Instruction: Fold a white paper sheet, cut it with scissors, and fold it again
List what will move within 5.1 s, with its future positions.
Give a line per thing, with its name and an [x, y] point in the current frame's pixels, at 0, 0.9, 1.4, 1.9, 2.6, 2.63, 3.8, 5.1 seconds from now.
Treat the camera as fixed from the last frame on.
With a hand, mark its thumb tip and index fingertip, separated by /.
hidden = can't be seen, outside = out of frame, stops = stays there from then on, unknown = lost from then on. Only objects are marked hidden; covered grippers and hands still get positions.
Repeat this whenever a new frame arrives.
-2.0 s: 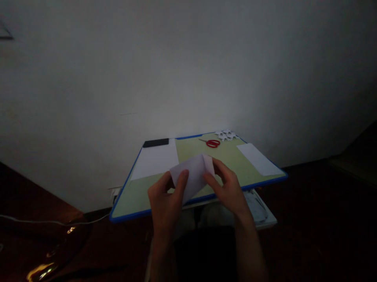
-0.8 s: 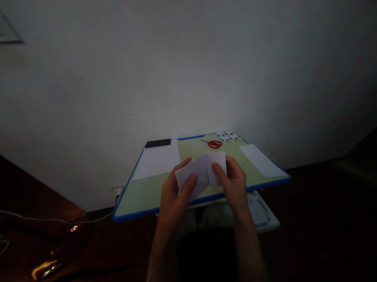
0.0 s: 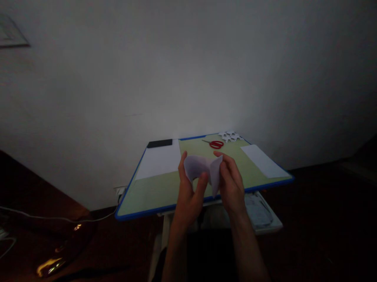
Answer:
folded white paper sheet: [204, 169] [201, 167] [203, 171] [200, 177] [202, 177] [201, 177] [209, 188] [209, 187]
left hand: [203, 173]/[185, 154] [204, 175]/[189, 153] [206, 175]/[194, 154] [192, 174]/[189, 155] [199, 182]/[192, 168] [198, 182]/[192, 168] [205, 191]/[205, 180] [204, 186]/[204, 182]
right hand: [222, 162]/[215, 155] [213, 171]/[209, 164] [208, 175]/[213, 184] [201, 184]/[201, 169] [212, 175]/[218, 169] [213, 177]/[219, 165] [206, 187]/[204, 173] [207, 185]/[205, 172]

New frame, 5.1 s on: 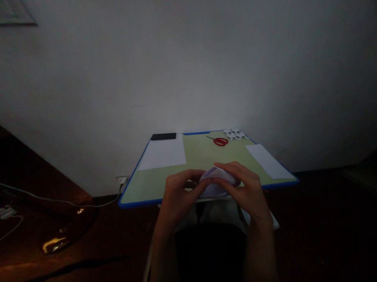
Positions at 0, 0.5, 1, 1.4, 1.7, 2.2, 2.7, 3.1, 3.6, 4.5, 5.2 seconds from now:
folded white paper sheet: [216, 182] [213, 181] [215, 180] [216, 181] [215, 182] [216, 179] [215, 179] [221, 180] [222, 183] [224, 189] [223, 193]
left hand: [210, 181]/[210, 177] [204, 177]/[205, 175] [208, 181]/[208, 173] [207, 177]/[208, 174] [205, 176]/[207, 175] [205, 177]/[207, 177] [212, 187]/[207, 160] [214, 177]/[212, 172] [212, 180]/[210, 172] [201, 170]/[206, 166] [202, 169]/[213, 177]
right hand: [213, 180]/[213, 166] [217, 184]/[216, 167] [216, 179]/[217, 172] [216, 181]/[219, 173] [215, 184]/[214, 171] [217, 181]/[214, 167] [222, 176]/[221, 164] [225, 172]/[227, 155] [231, 177]/[235, 160] [230, 175]/[224, 170] [226, 175]/[217, 168]

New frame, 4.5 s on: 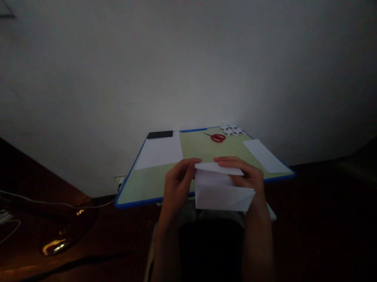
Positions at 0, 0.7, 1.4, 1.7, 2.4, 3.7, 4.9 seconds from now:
folded white paper sheet: [219, 186] [219, 190] [213, 183] [215, 180] [214, 179] [213, 178] [211, 184]
left hand: [196, 167]/[201, 163] [197, 166]/[208, 173] [217, 187]/[213, 173] [211, 181]/[201, 161] [210, 174]/[209, 173] [205, 173]/[206, 173] [206, 176]/[210, 169]
right hand: [225, 171]/[219, 166] [222, 171]/[212, 165] [222, 178]/[217, 166] [220, 175]/[218, 165] [214, 175]/[211, 161] [219, 178]/[215, 163] [224, 180]/[209, 170]

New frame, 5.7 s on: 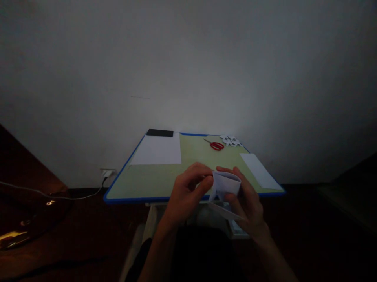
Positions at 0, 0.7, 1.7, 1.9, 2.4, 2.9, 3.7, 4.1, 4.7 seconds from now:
folded white paper sheet: [225, 191] [197, 177] [203, 176] [204, 179] [205, 189] [206, 192] [204, 197] [203, 198] [206, 196]
left hand: [214, 178]/[218, 180] [182, 163]/[190, 165] [193, 168]/[198, 164] [196, 171]/[204, 168] [196, 177]/[206, 170] [197, 179]/[210, 167] [196, 183]/[208, 177] [196, 183]/[208, 177] [196, 181]/[204, 180]
right hand: [225, 196]/[234, 171] [201, 173]/[204, 158] [202, 176]/[211, 168] [203, 179]/[213, 168] [214, 185]/[212, 166] [212, 183]/[207, 180] [209, 188]/[200, 182] [210, 190]/[200, 181] [211, 188]/[219, 169]

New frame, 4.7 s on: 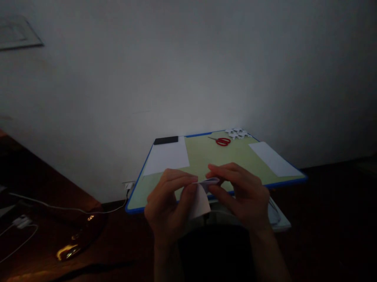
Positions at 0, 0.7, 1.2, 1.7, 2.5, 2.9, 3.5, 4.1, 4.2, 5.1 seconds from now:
folded white paper sheet: [202, 197] [208, 197] [206, 198] [214, 203] [215, 197] [204, 194] [202, 190] [203, 188] [202, 187] [204, 191]
left hand: [193, 184]/[198, 183] [194, 185]/[200, 184] [192, 184]/[198, 185] [206, 187]/[212, 189] [201, 179]/[203, 180] [189, 176]/[192, 179] [189, 173]/[193, 173] [173, 167]/[208, 158] [173, 169]/[208, 158] [194, 184]/[194, 178]
right hand: [209, 189]/[209, 170] [214, 184]/[217, 182] [218, 180]/[215, 182] [216, 189]/[218, 187] [210, 179]/[210, 181] [206, 184]/[205, 183] [202, 182]/[202, 172] [203, 181]/[202, 164] [203, 182]/[202, 162] [209, 186]/[202, 165]

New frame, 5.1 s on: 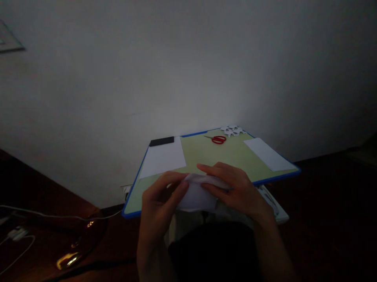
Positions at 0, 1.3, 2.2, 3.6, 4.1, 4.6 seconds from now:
folded white paper sheet: [199, 193] [209, 196] [213, 202] [213, 191] [214, 193] [212, 201]
left hand: [189, 186]/[189, 180] [198, 188]/[195, 185] [194, 181]/[194, 185] [194, 179]/[192, 179] [196, 183]/[194, 179] [191, 182]/[192, 188]
right hand: [205, 186]/[196, 167] [205, 181]/[204, 178] [209, 178]/[209, 180] [205, 178]/[199, 168] [205, 179]/[196, 174] [205, 185]/[196, 183]

